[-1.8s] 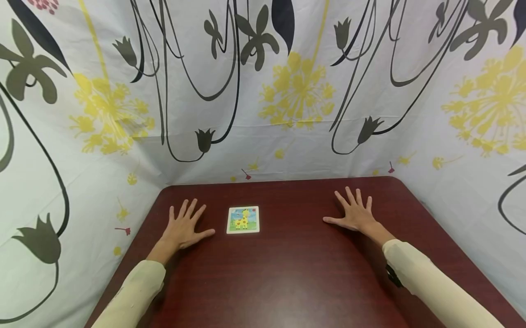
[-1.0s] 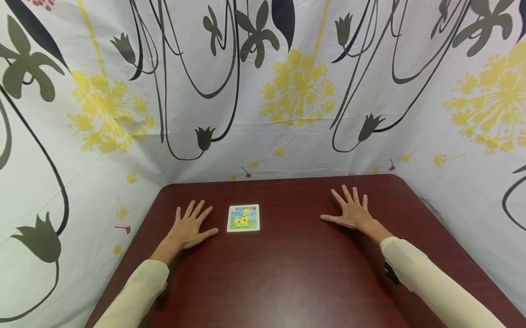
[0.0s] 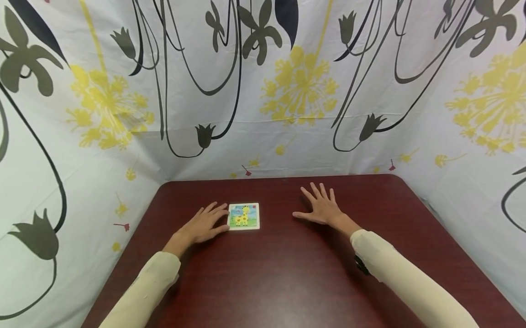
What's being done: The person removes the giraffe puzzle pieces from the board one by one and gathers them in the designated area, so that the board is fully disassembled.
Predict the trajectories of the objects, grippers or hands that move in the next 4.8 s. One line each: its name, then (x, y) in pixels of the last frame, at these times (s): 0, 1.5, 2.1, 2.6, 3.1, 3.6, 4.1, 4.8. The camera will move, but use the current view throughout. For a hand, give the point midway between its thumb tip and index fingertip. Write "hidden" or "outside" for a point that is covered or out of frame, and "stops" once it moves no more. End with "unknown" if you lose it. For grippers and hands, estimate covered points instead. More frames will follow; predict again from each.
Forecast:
light blue corner puzzle piece: (235, 210) (235, 210) (235, 210) (235, 209) (236, 208) (235, 208) (241, 202) (266, 197)

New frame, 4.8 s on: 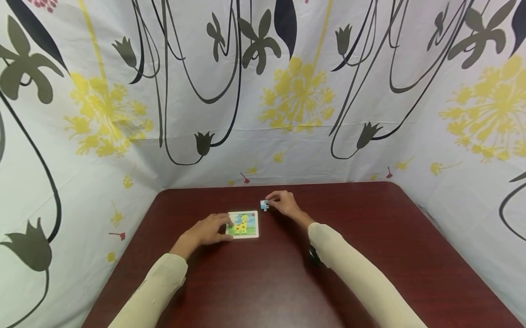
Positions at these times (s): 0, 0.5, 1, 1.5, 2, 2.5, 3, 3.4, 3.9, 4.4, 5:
blue and yellow giraffe head puzzle piece: (243, 217) (243, 217) (243, 217) (243, 217) (243, 217) (243, 217) (239, 219) (240, 217) (242, 215) (251, 209) (274, 203)
right hand: (271, 201) (275, 202) (274, 203) (262, 205) (252, 210) (243, 216) (243, 218) (242, 217) (247, 211) (257, 205) (279, 200)

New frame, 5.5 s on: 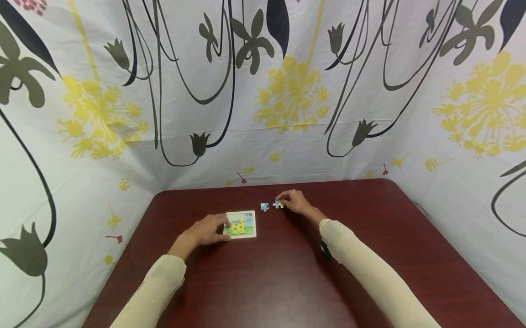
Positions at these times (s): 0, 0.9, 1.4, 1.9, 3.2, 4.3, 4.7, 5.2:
blue corner puzzle piece with red mark: (248, 217) (248, 217) (248, 217) (248, 217) (250, 216) (264, 204) (279, 202) (290, 203)
right hand: (283, 200) (280, 202) (268, 208) (259, 214) (251, 219) (268, 206) (283, 202) (294, 203)

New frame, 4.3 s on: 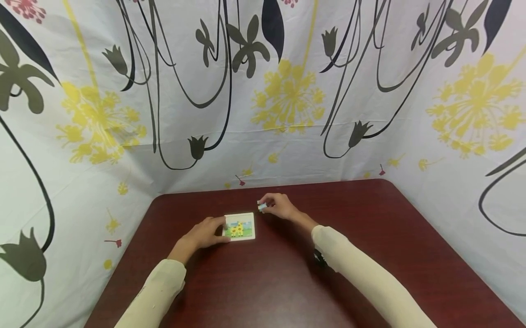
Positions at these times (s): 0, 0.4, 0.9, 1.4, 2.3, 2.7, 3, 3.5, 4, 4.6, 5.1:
blue corner puzzle piece with red mark: (262, 206) (277, 203) (288, 204) stops
right hand: (266, 208) (281, 204) (292, 205) (293, 206) (290, 205) (277, 209) (268, 213) (256, 217) (242, 220) (238, 225) (239, 225)

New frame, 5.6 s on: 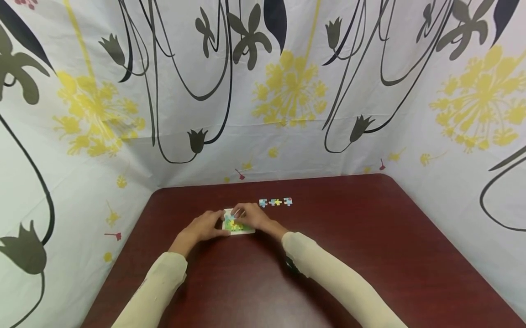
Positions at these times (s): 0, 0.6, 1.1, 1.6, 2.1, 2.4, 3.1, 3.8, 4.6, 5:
blue and green edge puzzle piece: (229, 220) (228, 218) (230, 217) (232, 216) (247, 210) (260, 206) (263, 210) (264, 212) hidden hidden
right hand: (238, 218) (237, 216) (239, 217) (240, 214) (256, 208) (269, 205) (272, 209) (272, 209) (253, 214) (247, 217)

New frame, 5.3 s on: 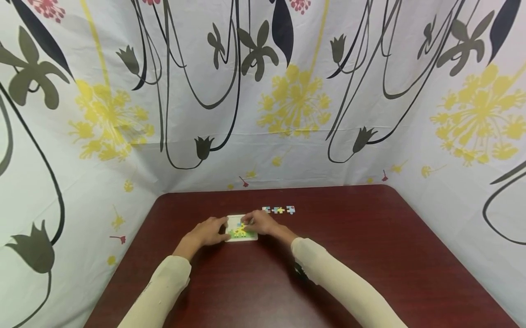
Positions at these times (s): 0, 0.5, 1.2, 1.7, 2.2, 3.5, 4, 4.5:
yellow giraffe body puzzle piece: (242, 228) (241, 227) (242, 224) (255, 219) (268, 219) (279, 221) (279, 222) hidden
right hand: (247, 226) (248, 226) (248, 220) (262, 214) (274, 212) (286, 215) (281, 216) (269, 220)

